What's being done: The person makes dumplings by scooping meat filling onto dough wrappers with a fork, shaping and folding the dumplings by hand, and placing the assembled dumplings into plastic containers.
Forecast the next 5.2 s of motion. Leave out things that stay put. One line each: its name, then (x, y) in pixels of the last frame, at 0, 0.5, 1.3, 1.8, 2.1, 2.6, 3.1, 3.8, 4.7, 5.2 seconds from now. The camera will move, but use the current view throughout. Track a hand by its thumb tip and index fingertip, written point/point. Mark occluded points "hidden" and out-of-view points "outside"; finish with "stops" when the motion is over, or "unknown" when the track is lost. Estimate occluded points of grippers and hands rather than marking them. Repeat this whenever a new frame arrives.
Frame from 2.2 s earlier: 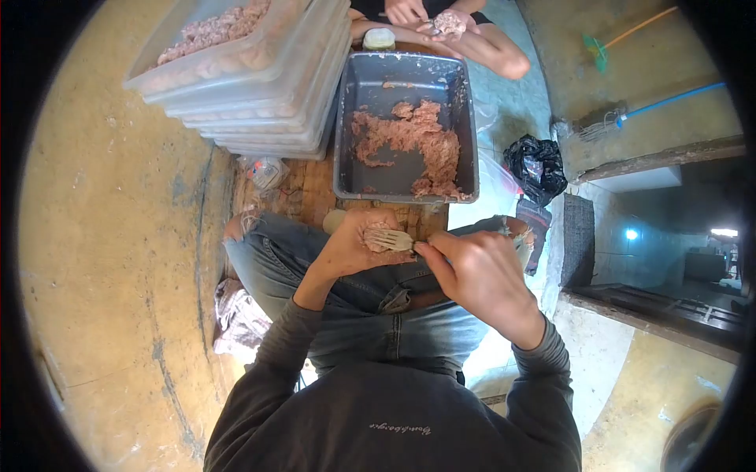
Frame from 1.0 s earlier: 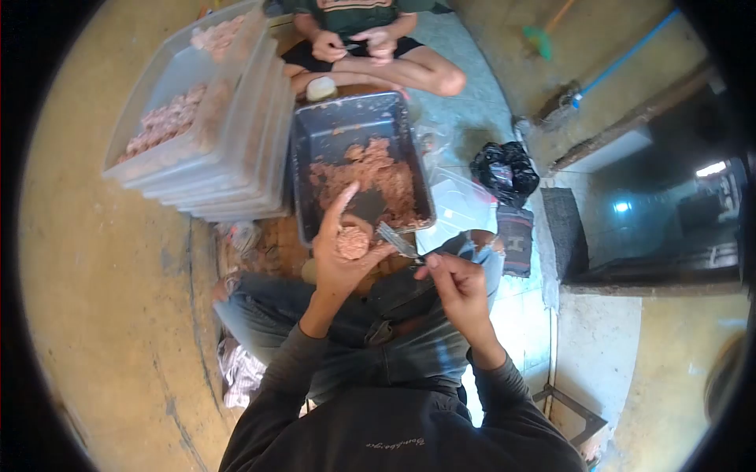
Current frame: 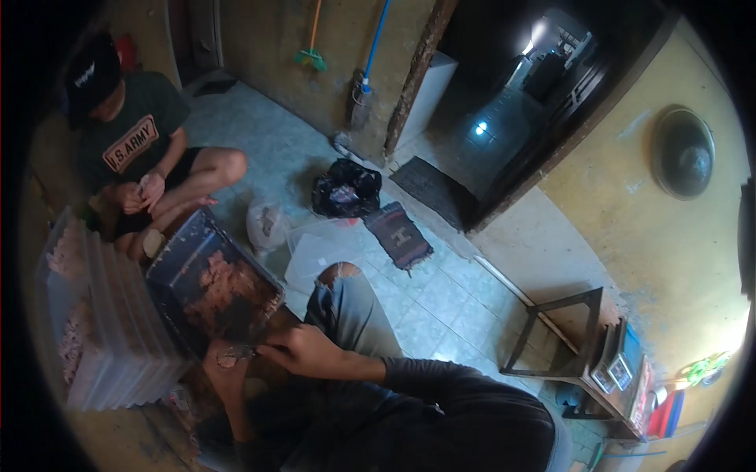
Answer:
metal fork: (250, 352) (308, 329) (287, 340) (281, 350) stops
filled meat dumpling: (226, 358) (170, 384) (62, 336) (71, 349) (72, 350) (74, 364) (78, 366) (75, 369) (65, 363) (69, 358)
left hand: (245, 355)/(233, 343) (170, 405)/(145, 368) (58, 365)/(55, 346) (66, 380)/(62, 361) (69, 384)/(64, 368) (70, 392)/(64, 364) (69, 388)/(64, 365) (73, 389)/(68, 358) (59, 350)/(63, 334) (64, 352)/(62, 335)
right hand: (265, 351)/(270, 348) (313, 329)/(314, 335) (296, 340)/(307, 344) (287, 350)/(304, 349) (284, 348)/(301, 349) (287, 348)/(305, 349) (288, 346)/(305, 348) (295, 345)/(311, 347) stops

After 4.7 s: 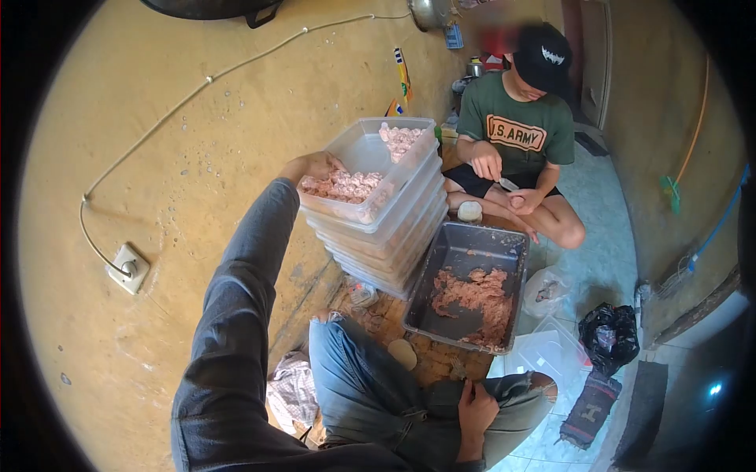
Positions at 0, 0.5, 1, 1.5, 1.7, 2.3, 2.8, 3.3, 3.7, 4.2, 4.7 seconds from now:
metal fork: (462, 375) (459, 374) (464, 305) (452, 288) (452, 285) (467, 275) (463, 309) (443, 304) (437, 307) (429, 331) (443, 286)
round dumpling wrapper: (403, 354) (403, 354) (402, 348) (410, 356) (409, 352) (401, 333) (387, 327) (405, 338) (429, 313) (397, 326) (397, 330)
left hand: (330, 171)/(346, 171) (333, 177)/(344, 171) (401, 368)/(409, 363) (412, 363)/(422, 360) (408, 363)/(413, 362) (380, 320)/(392, 316) (368, 308)/(378, 309) (384, 317)/(395, 319) (403, 294)/(419, 294) (385, 313)/(393, 308) (376, 307)/(391, 303)
right hand: (469, 381)/(472, 394) (466, 380)/(469, 393) (471, 309)/(476, 313) (450, 287)/(458, 290) (447, 286)/(452, 290) (474, 276)/(467, 284) (464, 306)/(474, 310) (443, 302)/(453, 304) (442, 316)/(444, 315) (436, 335)/(440, 337) (445, 285)/(451, 287)

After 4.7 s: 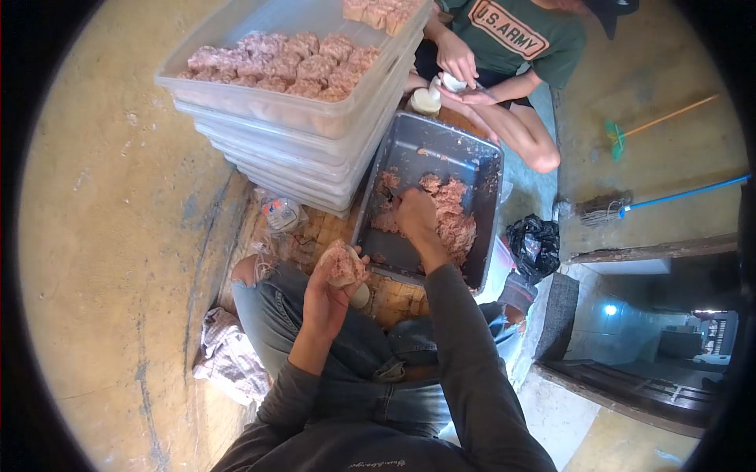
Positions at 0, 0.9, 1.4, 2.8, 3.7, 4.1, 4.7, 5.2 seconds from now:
metal fork: (393, 198) (440, 308) (442, 309) (449, 316) (471, 371) (431, 342) (470, 352) (444, 335)
round dumpling wrapper: (344, 265) (416, 290) (408, 283) (410, 290) (429, 340) (400, 324) (406, 315) (434, 336)
left hand: (328, 258)/(344, 242) (404, 277)/(423, 261) (395, 275)/(408, 258) (412, 286)/(421, 260) (427, 365)/(443, 300) (423, 342)/(425, 323) (430, 332)/(426, 310) (457, 373)/(466, 341)
right hand: (397, 197)/(403, 200) (454, 318)/(457, 314) (457, 319)/(459, 317) (465, 327)/(464, 332) (482, 385)/(477, 385) (447, 350)/(444, 349) (477, 360)/(474, 366) (457, 345)/(454, 350)

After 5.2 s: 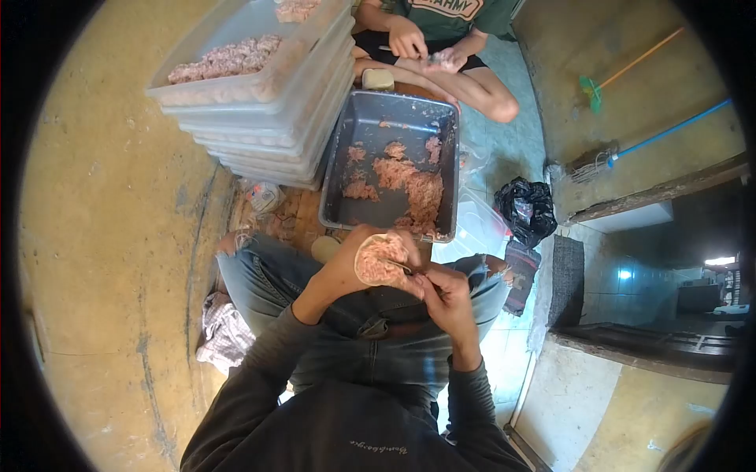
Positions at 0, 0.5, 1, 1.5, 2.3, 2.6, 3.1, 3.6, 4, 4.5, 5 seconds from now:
metal fork: (403, 268) (403, 281) (402, 262) (410, 257) (379, 271) (370, 272) (370, 265) (380, 267) (375, 275) (417, 267) (394, 271)
round dumpling wrapper: (380, 260) (368, 265) (379, 243) (342, 238) (334, 253) (349, 261) (346, 255) (348, 260) (348, 263) (372, 249) (370, 255)
left hand: (411, 297)/(416, 263) (400, 289)/(399, 235) (420, 275)/(392, 244) (365, 256)/(380, 240) (357, 280)/(367, 260) (369, 288)/(364, 264) (370, 275)/(358, 258) (375, 283)/(363, 266) (368, 292)/(360, 274) (395, 279)/(400, 243) (394, 276)/(382, 259)
right hand: (417, 277)/(417, 284) (415, 286)/(414, 294) (409, 280)/(402, 286) (422, 271)/(419, 282) (398, 281)/(403, 281) (386, 274)/(397, 277) (384, 272)/(399, 278) (393, 273)/(408, 282) (387, 284)/(405, 292) (432, 279)/(441, 284) (406, 278)/(420, 288)

